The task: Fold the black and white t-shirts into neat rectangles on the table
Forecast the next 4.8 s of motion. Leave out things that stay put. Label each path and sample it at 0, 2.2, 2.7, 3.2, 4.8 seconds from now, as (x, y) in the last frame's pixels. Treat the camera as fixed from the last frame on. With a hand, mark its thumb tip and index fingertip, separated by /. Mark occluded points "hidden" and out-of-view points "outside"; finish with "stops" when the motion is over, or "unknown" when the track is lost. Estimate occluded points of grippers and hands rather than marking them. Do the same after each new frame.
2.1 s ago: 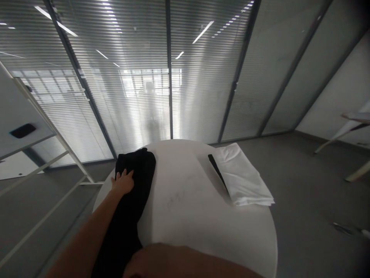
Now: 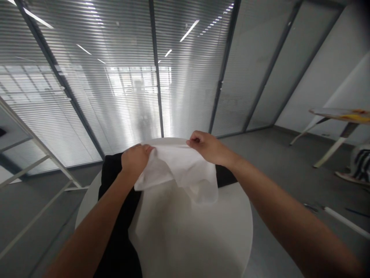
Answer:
white t-shirt: (178, 168) (119, 218) (131, 211) (128, 206) (134, 202)
plain black t-shirt: (225, 176) (225, 176) (225, 176) (225, 176) (173, 158)
left hand: (152, 148)/(147, 152) (100, 198)/(103, 195) (123, 166)/(120, 168) (112, 167)/(107, 164) (159, 166)/(160, 162)
right hand: (188, 143)/(192, 147) (148, 254)/(145, 250) (148, 163)/(149, 164) (149, 165)/(149, 165) (196, 130)/(196, 136)

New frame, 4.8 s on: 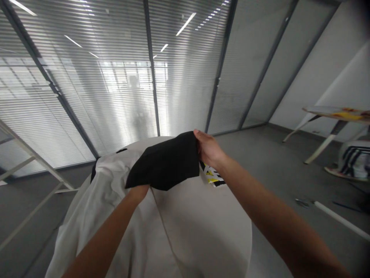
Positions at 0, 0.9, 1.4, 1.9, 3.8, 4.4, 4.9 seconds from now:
plain black t-shirt: (168, 162) (172, 190) (159, 220) (124, 189) (118, 212) stops
black t-shirt with yellow and white print: (214, 177) (214, 177) (214, 177) (214, 177) (213, 166) (170, 182) (165, 193)
left hand: (153, 170)/(154, 164) (139, 156)/(137, 157) (81, 126)/(81, 131) (126, 152)/(125, 152) (137, 188)/(137, 179) (161, 194)/(153, 168) (147, 189)/(140, 171)

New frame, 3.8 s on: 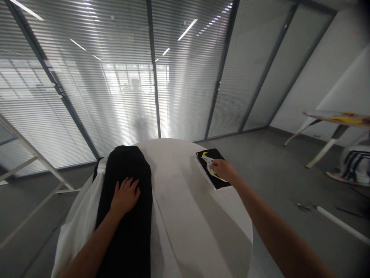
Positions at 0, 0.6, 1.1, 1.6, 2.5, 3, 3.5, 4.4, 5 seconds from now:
black t-shirt with yellow and white print: (214, 168) (173, 182) (167, 193) (173, 206) (173, 202) (131, 235) (122, 207) (121, 209) (121, 212)
left hand: (138, 189)/(138, 180) (162, 194)/(155, 169) (149, 189)/(142, 172) (152, 191)/(147, 175) (148, 188)/(148, 194) (100, 151)/(103, 157) (129, 157)/(124, 154) (115, 180)/(112, 177) (140, 188)/(143, 179)
right hand: (211, 165)/(212, 167) (187, 158)/(187, 159) (174, 189)/(171, 177) (148, 214)/(151, 197) (172, 165)/(173, 168) (171, 204)/(173, 209) (151, 182)/(155, 176) (176, 198)/(173, 198) (201, 170)/(201, 172)

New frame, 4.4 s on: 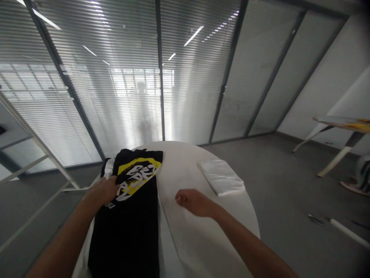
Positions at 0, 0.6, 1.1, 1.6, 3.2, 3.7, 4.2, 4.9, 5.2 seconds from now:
black t-shirt with yellow and white print: (128, 208) (148, 198) stops
white t-shirt: (222, 177) (222, 178) (171, 193) (160, 194) (162, 169) (149, 211) (138, 208) (116, 218) (118, 216)
left hand: (122, 181)/(119, 177) (145, 189)/(148, 181) (162, 196)/(163, 186) (150, 181)/(152, 175) (122, 98)/(132, 93) (144, 173)/(141, 168) (131, 172)/(133, 170) (98, 194)/(99, 193) (146, 185)/(145, 174)
right hand: (182, 200)/(179, 200) (207, 174)/(206, 176) (186, 164)/(187, 166) (152, 199)/(155, 184) (180, 122)/(169, 132) (156, 196)/(158, 193) (141, 230)/(142, 226) outside (184, 193)/(181, 188)

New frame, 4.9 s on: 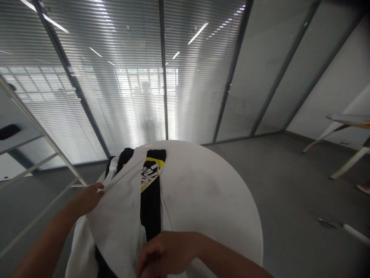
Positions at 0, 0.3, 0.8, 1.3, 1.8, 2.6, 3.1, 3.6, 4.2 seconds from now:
left hand: (103, 190)/(104, 189) (148, 183)/(147, 172) (177, 205)/(174, 189) (178, 205)/(175, 189) unknown
right hand: outside (186, 192)/(182, 187) (199, 198)/(199, 184) unknown

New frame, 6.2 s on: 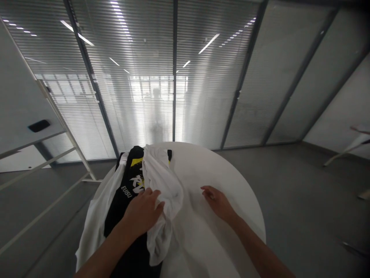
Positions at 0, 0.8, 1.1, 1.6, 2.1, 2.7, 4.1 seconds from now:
white t-shirt: (163, 197) (167, 197) (180, 186) (179, 186) (173, 189) (179, 186) (183, 78)
left hand: (163, 202)/(162, 197) (150, 201)/(152, 200) (177, 221)/(168, 204) (195, 227)/(182, 198) (180, 184)/(183, 179) (184, 215)/(183, 213) (128, 52)/(141, 57)
right hand: (205, 192)/(200, 189) (190, 194)/(194, 196) (202, 188)/(209, 192) (205, 176)/(201, 184) (190, 206)/(188, 179) (200, 173)/(210, 176) (238, 74)/(237, 78)

